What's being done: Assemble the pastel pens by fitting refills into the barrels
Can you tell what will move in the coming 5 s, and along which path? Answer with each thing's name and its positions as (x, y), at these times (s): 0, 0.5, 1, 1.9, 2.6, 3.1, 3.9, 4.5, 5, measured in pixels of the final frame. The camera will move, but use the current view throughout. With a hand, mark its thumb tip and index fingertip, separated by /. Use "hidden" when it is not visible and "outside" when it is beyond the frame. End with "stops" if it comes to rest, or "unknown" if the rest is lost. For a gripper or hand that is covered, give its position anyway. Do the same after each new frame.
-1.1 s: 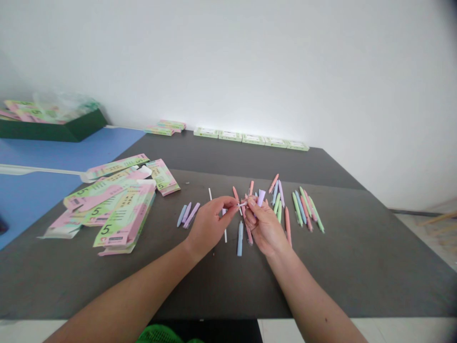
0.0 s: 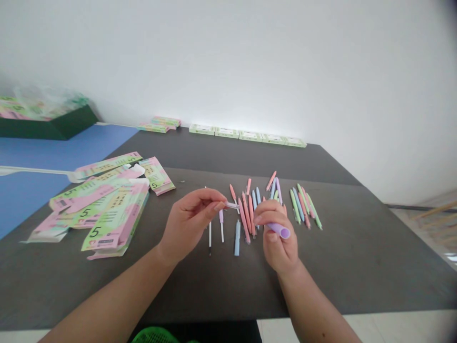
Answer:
purple pen barrel: (279, 230) (281, 231) (244, 200) (239, 206) (248, 193) (235, 203) (222, 214) (228, 207) (232, 210)
white refill with purple pen tip: (221, 224) (221, 224) (221, 224) (221, 224) (222, 222) (212, 212) (204, 197) (217, 193) (221, 194)
small pale purple pen plunger: (232, 206) (235, 212) (229, 197) hidden hidden hidden hidden hidden hidden
left hand: (221, 204)/(222, 201) (223, 211)/(224, 206) (225, 195)/(224, 195) (229, 206)/(241, 196) (227, 213)/(220, 217) (212, 193)/(212, 201) (196, 188)/(199, 190) (224, 197)/(226, 202) (228, 202)/(234, 204)
right hand: (270, 233)/(253, 224) (273, 236)/(253, 225) (246, 205)/(238, 196) (239, 210)/(227, 202) (249, 198)/(239, 193) (236, 206)/(227, 205) (221, 222)/(215, 220) (229, 214)/(222, 210) (228, 214)/(226, 215)

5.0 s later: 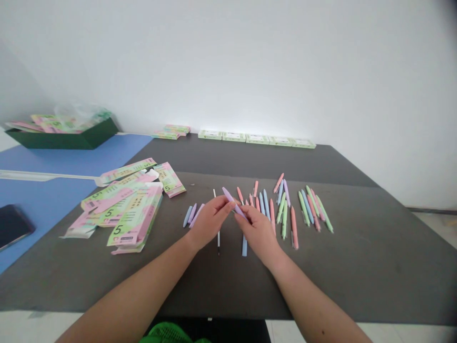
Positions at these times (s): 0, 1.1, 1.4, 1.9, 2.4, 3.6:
purple pen barrel: (239, 211) (243, 223) (242, 224) (252, 211) (237, 201) (238, 212)
white refill with purple pen tip: (228, 195) (225, 196) (219, 194) (219, 202) (227, 222) (229, 224)
left hand: (236, 203)/(241, 206) (230, 195)/(234, 202) (218, 188)/(221, 193) (219, 193)/(221, 199) (232, 212)/(231, 213) (184, 210)/(190, 204)
right hand: (235, 215)/(234, 216) (239, 209)/(232, 214) (236, 212)/(231, 218) (247, 200)/(244, 204) (239, 202)/(238, 204) (245, 257)/(243, 243)

